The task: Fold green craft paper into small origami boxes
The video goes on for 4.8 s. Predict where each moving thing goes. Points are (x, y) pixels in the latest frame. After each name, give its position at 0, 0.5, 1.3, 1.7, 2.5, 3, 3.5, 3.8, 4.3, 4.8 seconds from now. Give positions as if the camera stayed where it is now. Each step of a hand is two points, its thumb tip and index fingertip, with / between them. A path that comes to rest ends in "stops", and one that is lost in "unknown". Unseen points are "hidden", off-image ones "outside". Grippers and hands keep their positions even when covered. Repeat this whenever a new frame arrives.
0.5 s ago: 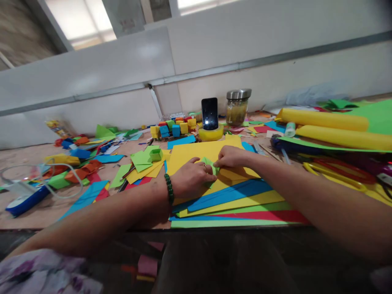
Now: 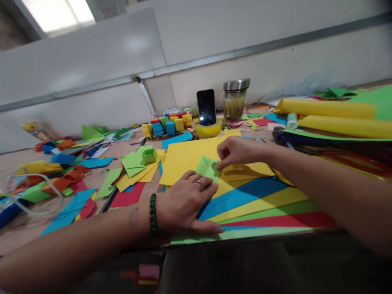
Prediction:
folded green craft paper: (208, 170) (209, 171) (207, 170) (209, 171) (208, 170) (202, 168) (195, 177) (199, 176) (210, 179) (201, 171)
left hand: (222, 236)/(219, 189) (223, 246)/(220, 190) (223, 239)/(218, 196) (221, 233)/(218, 195) (202, 196)/(215, 190) (196, 176)/(196, 177) (184, 190)/(186, 184) (183, 178)/(184, 182) (187, 191)/(186, 194) (189, 180)/(193, 180)
right hand: (217, 168)/(225, 163) (224, 160)/(235, 159) (216, 176)/(227, 171) (216, 161)/(227, 159) (216, 165)/(226, 160) (213, 148)/(217, 148) (209, 184)/(207, 179) (204, 178)/(202, 171) (211, 164)/(205, 160) (211, 175)/(212, 169)

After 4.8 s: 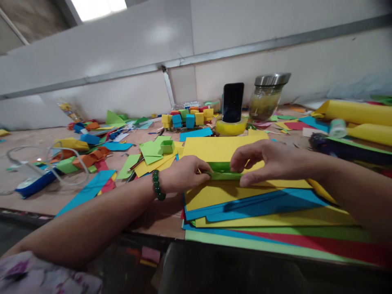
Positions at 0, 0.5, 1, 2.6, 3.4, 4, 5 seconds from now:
folded green craft paper: (223, 171) (221, 168) (221, 169) (220, 168) (226, 152) (229, 147) (229, 154)
left hand: (208, 177)/(211, 178) (208, 174)/(208, 170) (208, 173)/(206, 166) (188, 179)/(203, 184) (213, 160)/(203, 158) (213, 151)/(213, 157) (217, 149)/(219, 144)
right hand: (237, 177)/(236, 170) (231, 173)/(232, 168) (231, 172)/(232, 165) (248, 178)/(244, 188) (233, 152)/(233, 146) (235, 150)/(233, 151) (236, 148)/(238, 157)

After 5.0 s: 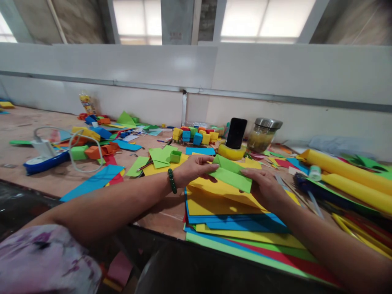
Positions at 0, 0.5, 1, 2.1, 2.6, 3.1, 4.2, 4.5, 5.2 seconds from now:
folded green craft paper: (232, 174) (233, 162) (231, 179) (229, 171) (228, 173) (229, 173) (229, 178) (233, 176) (233, 180)
left hand: (224, 168)/(223, 164) (227, 172)/(224, 167) (221, 177)/(215, 183) (225, 187)/(225, 156) (223, 175)/(223, 166) (222, 170)/(224, 169) (224, 165)/(217, 181) (224, 173)/(231, 169) (227, 172)/(224, 175)
right hand: (238, 170)/(238, 178) (241, 170)/(243, 169) (238, 175)/(238, 155) (237, 172)/(240, 172) (238, 174)/(234, 168) (236, 174)/(234, 170) (234, 176)/(231, 177) (235, 177)/(231, 177) (235, 178)/(236, 181)

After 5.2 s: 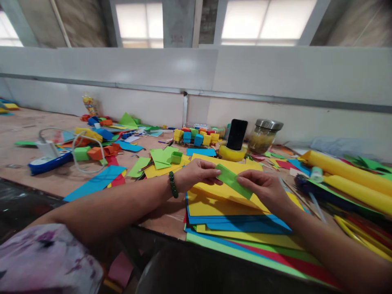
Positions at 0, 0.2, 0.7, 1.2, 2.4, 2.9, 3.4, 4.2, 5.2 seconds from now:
folded green craft paper: (233, 181) (232, 178) (230, 178) (230, 183) (234, 193) (231, 193) (236, 194) (238, 201) (226, 180)
left hand: (227, 173)/(224, 176) (227, 171)/(224, 173) (227, 175)/(223, 175) (228, 175)/(224, 176) (236, 177)/(233, 181) (233, 174)/(231, 181) (233, 174)/(234, 185) (240, 183)/(240, 187) (227, 176)/(219, 167)
right hand: (236, 179)/(237, 182) (235, 181)/(237, 172) (235, 178)/(235, 181) (236, 180)/(240, 174) (244, 184)/(235, 177) (246, 184)/(236, 180) (241, 180)/(240, 178) (237, 180)/(242, 180) (239, 173)/(243, 189)

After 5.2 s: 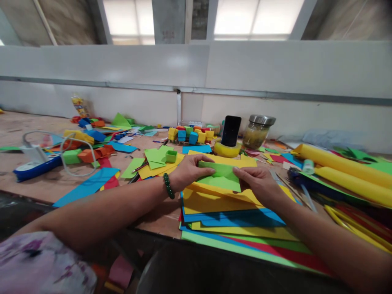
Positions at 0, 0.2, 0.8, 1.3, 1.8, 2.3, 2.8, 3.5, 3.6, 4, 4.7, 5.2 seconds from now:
folded green craft paper: (220, 176) (220, 175) (221, 176) (221, 177) (221, 175) (220, 175) (218, 173) (236, 153) (235, 156) (231, 160) (231, 163) (227, 163)
left hand: (221, 172)/(214, 164) (217, 160)/(217, 172) (223, 179)/(223, 171) (225, 182)/(222, 171) (222, 172)/(222, 171) (210, 164)/(218, 160) (208, 163)/(213, 157) (237, 149)/(234, 141) (235, 154)/(234, 150) (227, 161)/(228, 151) (226, 164)/(225, 159) (228, 168)/(226, 161)
right hand: (233, 169)/(237, 185) (233, 170)/(238, 184) (234, 169)/(237, 183) (232, 170)/(239, 180) (233, 171)/(235, 181) (229, 177)/(227, 178) (234, 179)/(230, 157) (247, 147)/(252, 155) (246, 148)/(250, 154) (244, 155)/(247, 160) (246, 160)/(248, 165) (238, 163)/(237, 158)

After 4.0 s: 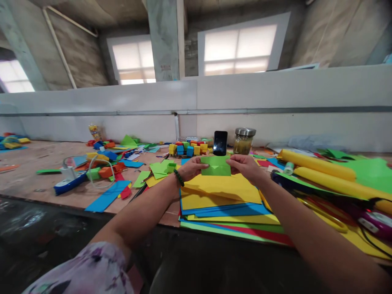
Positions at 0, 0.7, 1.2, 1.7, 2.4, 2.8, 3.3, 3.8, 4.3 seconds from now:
folded green craft paper: (216, 166) (216, 168) (214, 169) (217, 166) (217, 170) (221, 172) (222, 176) stops
left hand: (211, 167)/(214, 159) (212, 169)/(213, 166) (215, 173)/(214, 167) (213, 171)/(214, 164) (214, 166)/(216, 168) (218, 171)/(220, 172) (218, 164)/(224, 171) (219, 166)/(222, 173) (221, 166)/(220, 174)
right hand: (223, 162)/(228, 165) (225, 165)/(229, 169) (220, 167)/(221, 164) (225, 161)/(227, 166) (224, 166)/(226, 157) (225, 162)/(226, 163) (224, 163)/(225, 166) (225, 163)/(226, 164) (224, 163)/(227, 154)

